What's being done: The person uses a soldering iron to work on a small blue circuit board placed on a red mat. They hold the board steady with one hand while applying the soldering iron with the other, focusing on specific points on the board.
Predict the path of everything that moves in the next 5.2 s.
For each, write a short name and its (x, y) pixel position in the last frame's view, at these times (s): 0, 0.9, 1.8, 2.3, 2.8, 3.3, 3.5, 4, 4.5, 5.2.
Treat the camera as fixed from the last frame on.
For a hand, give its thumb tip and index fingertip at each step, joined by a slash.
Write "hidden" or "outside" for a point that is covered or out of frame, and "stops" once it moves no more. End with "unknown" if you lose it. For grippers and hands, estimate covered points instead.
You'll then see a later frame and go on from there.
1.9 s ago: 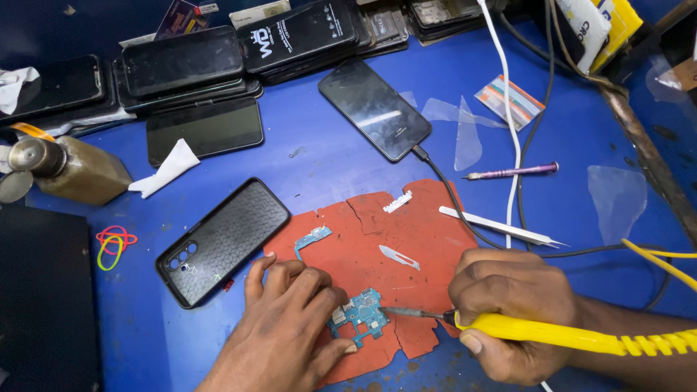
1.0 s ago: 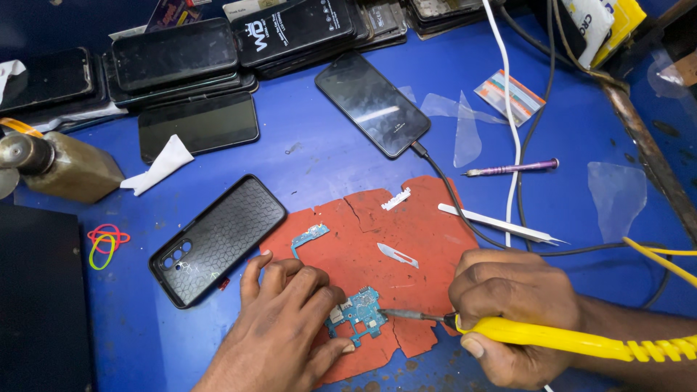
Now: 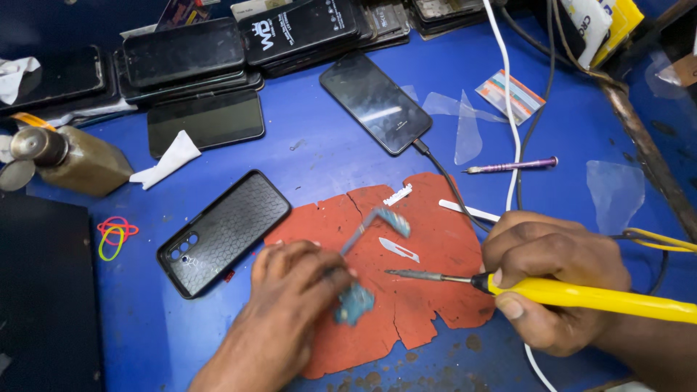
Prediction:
yellow soldering iron: (561, 294) (567, 279) (579, 236) (543, 288) (529, 302) (527, 305) (528, 306) (533, 303) stops
small blue circuit board: (351, 299) (330, 265) (366, 308) (382, 323) (390, 315) stops
left hand: (298, 315)/(346, 277) (325, 292)/(305, 228) (354, 345)/(365, 259) (349, 349)/(375, 283) (359, 335)/(377, 296) stops
right hand: (505, 289)/(508, 273) (509, 275)/(520, 251) (544, 260)/(532, 240) (504, 309)/(494, 293) (493, 317)/(487, 300) (486, 321)/(482, 303) (489, 322)/(482, 304) (494, 320)/(490, 302) (494, 314)/(490, 299) (490, 313)/(490, 300)

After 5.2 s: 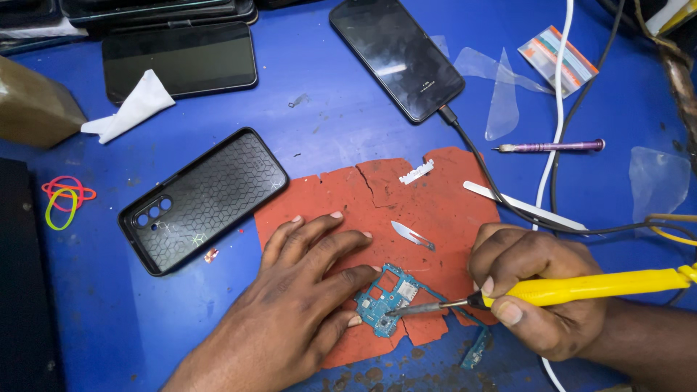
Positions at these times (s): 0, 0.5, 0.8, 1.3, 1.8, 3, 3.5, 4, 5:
yellow soldering iron: (546, 292) (545, 290) (543, 287) (542, 289) (538, 291) (543, 283) (537, 285) stops
right hand: (498, 302)/(499, 289) (496, 300)/(497, 284) (494, 298)/(496, 282) (493, 299)/(494, 283) (490, 302)/(489, 285) (486, 297)/(489, 282) (486, 297)/(487, 284) (478, 300)/(484, 288) (478, 303)/(485, 291)

